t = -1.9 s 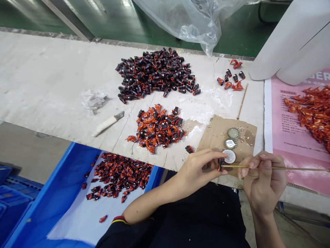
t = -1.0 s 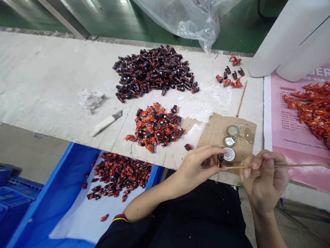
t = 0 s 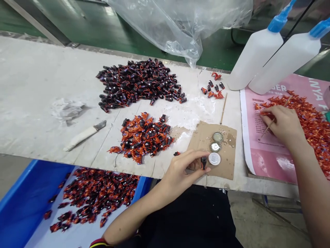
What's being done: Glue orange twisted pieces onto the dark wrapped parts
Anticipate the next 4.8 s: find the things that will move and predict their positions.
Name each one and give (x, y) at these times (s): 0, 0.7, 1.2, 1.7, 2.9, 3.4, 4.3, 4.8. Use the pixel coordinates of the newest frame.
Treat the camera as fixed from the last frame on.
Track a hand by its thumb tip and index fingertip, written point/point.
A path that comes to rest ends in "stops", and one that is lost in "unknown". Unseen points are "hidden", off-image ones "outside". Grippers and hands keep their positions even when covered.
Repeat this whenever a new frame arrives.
long wooden glue stick: (273, 121) (247, 208) (238, 201) (233, 198) (229, 202) (230, 205) (230, 207) (232, 204)
dark glossy plastic part: (204, 162) (210, 161) hidden hidden (215, 168) (219, 171) (216, 172) (213, 172)
orange twisted piece: hidden (225, 179) (222, 174) (220, 176) hidden hidden (219, 173) (218, 172)
left hand: (210, 169)/(212, 155) (213, 165)/(218, 154) (213, 176)/(232, 168) (223, 182)/(230, 172) (220, 174)/(220, 166) (222, 179)/(225, 169) (222, 178)/(215, 178) (224, 182)/(218, 174)
right hand: (261, 112)/(262, 113) (218, 179)/(225, 190) (215, 171)/(226, 186) (216, 171)/(225, 184) (215, 172)/(213, 172) (217, 173)/(215, 179) (215, 174)/(215, 180) (216, 172)/(213, 172)

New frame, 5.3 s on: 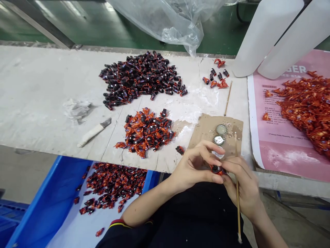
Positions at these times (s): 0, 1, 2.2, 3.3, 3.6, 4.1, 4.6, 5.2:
long wooden glue stick: (238, 196) (235, 194) (235, 187) (266, 164) (266, 162) (272, 157) (264, 159) (262, 162)
dark glossy plastic part: (216, 169) (215, 162) (217, 164) (170, 101) stops
orange twisted piece: (221, 172) (220, 166) (218, 169) (167, 101) stops
dark glossy plastic part: hidden hidden hidden (149, 97) (178, 146) (210, 155) (211, 159) (212, 160)
left hand: (227, 185)/(213, 173) (227, 180)/(224, 162) (227, 176)/(225, 161) (151, 102)/(153, 100) (184, 140)/(186, 135) (221, 171)/(217, 153) (223, 175)/(220, 156) (220, 170)/(217, 157)
right hand: (221, 171)/(212, 168) (221, 169)/(215, 167) (219, 164)/(216, 159) (243, 157)/(249, 145) (253, 155)/(258, 146) (265, 149)/(269, 145) (250, 154)/(253, 150) (251, 156)/(252, 155)

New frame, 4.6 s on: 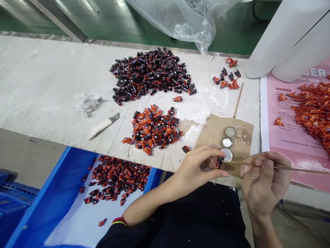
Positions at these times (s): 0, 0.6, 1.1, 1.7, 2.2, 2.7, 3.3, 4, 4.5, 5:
long wooden glue stick: (278, 167) (277, 170) (275, 168) (275, 168) (274, 170) outside (315, 162) (258, 212) (253, 210) (245, 200)
dark glossy plastic part: (220, 162) (220, 163) (220, 162) (220, 162) (221, 161) (212, 156) (215, 154) (223, 158) (229, 168) (227, 165)
orange twisted piece: (279, 123) (279, 123) (279, 123) (279, 123) (279, 123) (279, 123) (290, 122) (225, 164) (230, 171) (228, 169)
left hand: (232, 180)/(229, 160) (228, 174)/(225, 160) (230, 174)/(226, 159) (232, 176)/(227, 159) (233, 175)/(227, 159) (222, 165)/(218, 151) (225, 164)/(221, 150) (224, 161)/(231, 155) (236, 179)/(239, 171) (233, 175)/(237, 167)
right hand: (263, 160)/(267, 156) (263, 162)/(266, 162) (262, 161)/(264, 160) (262, 162)/(263, 161) (259, 162)/(262, 163) (314, 138)/(307, 126) (288, 125)/(286, 124) (226, 168)/(228, 175) (228, 168)/(230, 178) (225, 169)/(225, 173)

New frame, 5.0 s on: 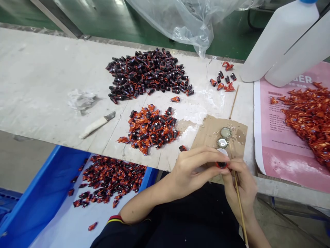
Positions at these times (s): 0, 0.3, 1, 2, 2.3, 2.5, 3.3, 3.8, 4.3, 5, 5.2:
long wooden glue stick: (239, 196) (238, 199) (241, 196) (272, 177) (275, 173) (277, 174) (273, 183) (269, 177) (273, 172) (267, 169) (267, 170)
orange twisted piece: (223, 167) (227, 166) (224, 174) hidden hidden hidden hidden hidden hidden hidden hidden
dark glossy plastic part: hidden hidden hidden (189, 93) (189, 93) (189, 93) (193, 93) (202, 153) (214, 159) (215, 163) (215, 164)
left hand: (227, 173)/(231, 164) (224, 170)/(231, 166) (230, 187)/(232, 171) (161, 124)/(161, 117) (171, 98)/(175, 96) (175, 102)/(178, 101) (194, 98)/(200, 97) (207, 167)/(209, 148) (221, 174)/(222, 156) (223, 179)/(221, 161) (224, 178)/(220, 161)
right hand: (220, 168)/(220, 171) (220, 166)/(221, 171) (222, 174)/(216, 170) (255, 160)/(257, 148) (266, 162)/(266, 145) (268, 164)/(260, 150) (257, 168)/(265, 155) (263, 165)/(268, 154) (279, 161)/(276, 155) (264, 159)/(262, 155) (262, 158)/(261, 156)

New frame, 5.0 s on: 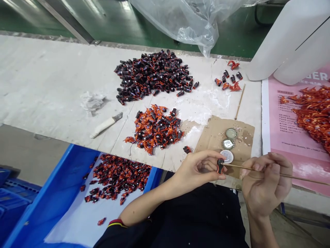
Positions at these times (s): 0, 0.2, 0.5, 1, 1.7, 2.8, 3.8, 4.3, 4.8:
long wooden glue stick: (277, 174) (277, 174) (276, 173) (276, 174) (273, 173) outside (294, 113) (275, 103) (294, 169)
dark glossy plastic part: (220, 165) (220, 165) (220, 164) (220, 163) (220, 164) (212, 161) (216, 162) (215, 160) (215, 153)
orange twisted piece: (284, 100) (284, 100) (284, 100) (284, 100) (284, 100) (284, 100) (284, 100) (273, 112) (261, 126)
left hand: (229, 182)/(227, 163) (230, 181)/(226, 163) (227, 180)/(225, 162) (229, 178)/(225, 160) (227, 179)/(227, 161) (220, 173)/(218, 159) (223, 175)/(222, 159) (223, 173)/(222, 156) (223, 164)/(223, 149)
right hand: (273, 163)/(272, 158) (271, 161)/(270, 159) (270, 162)/(268, 160) (271, 163)/(268, 160) (264, 162)/(264, 158) outside (288, 106)/(282, 102) (269, 97)/(275, 100) (256, 133)/(253, 133)

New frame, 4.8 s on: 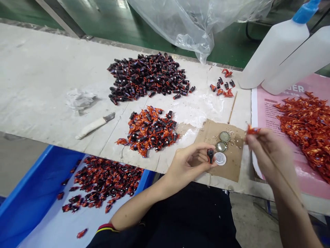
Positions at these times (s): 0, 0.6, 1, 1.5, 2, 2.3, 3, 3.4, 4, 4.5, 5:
long wooden glue stick: (278, 169) (243, 205) (239, 201) (236, 202) (238, 199) (238, 199) (238, 185) (246, 179) (248, 179) (234, 164) (173, 133)
dark glossy plastic part: (210, 155) (214, 165) (218, 173) (218, 172) (215, 171) (217, 172) (212, 162) (193, 148) hidden hidden hidden
orange twisted piece: (251, 130) (225, 171) (221, 177) (219, 175) (222, 175) (225, 177) (212, 164) (196, 149) hidden hidden hidden
heap of orange and dark assembled parts: (150, 130) (150, 130) (150, 130) (150, 130) (150, 130) (150, 130) (150, 130) (150, 130) (149, 129) (148, 128) (136, 130)
left hand: (218, 166)/(217, 151) (215, 173)/(238, 166) (227, 186)/(229, 175) (225, 179)/(228, 173) (227, 186)/(227, 175) (230, 188)/(231, 175) (219, 170)/(222, 162) (196, 150)/(200, 145) (189, 156)/(190, 140) (180, 136)/(180, 121) (158, 137)/(162, 126)
right hand: (246, 137)/(244, 137) (220, 174)/(221, 180) (218, 176)/(219, 183) (220, 173)/(219, 177) (219, 174)/(216, 171) (223, 176)/(217, 180) (222, 168)/(221, 159) (232, 163)/(230, 153) (234, 163)/(232, 156) (214, 160)/(213, 140) (161, 145)/(154, 115)

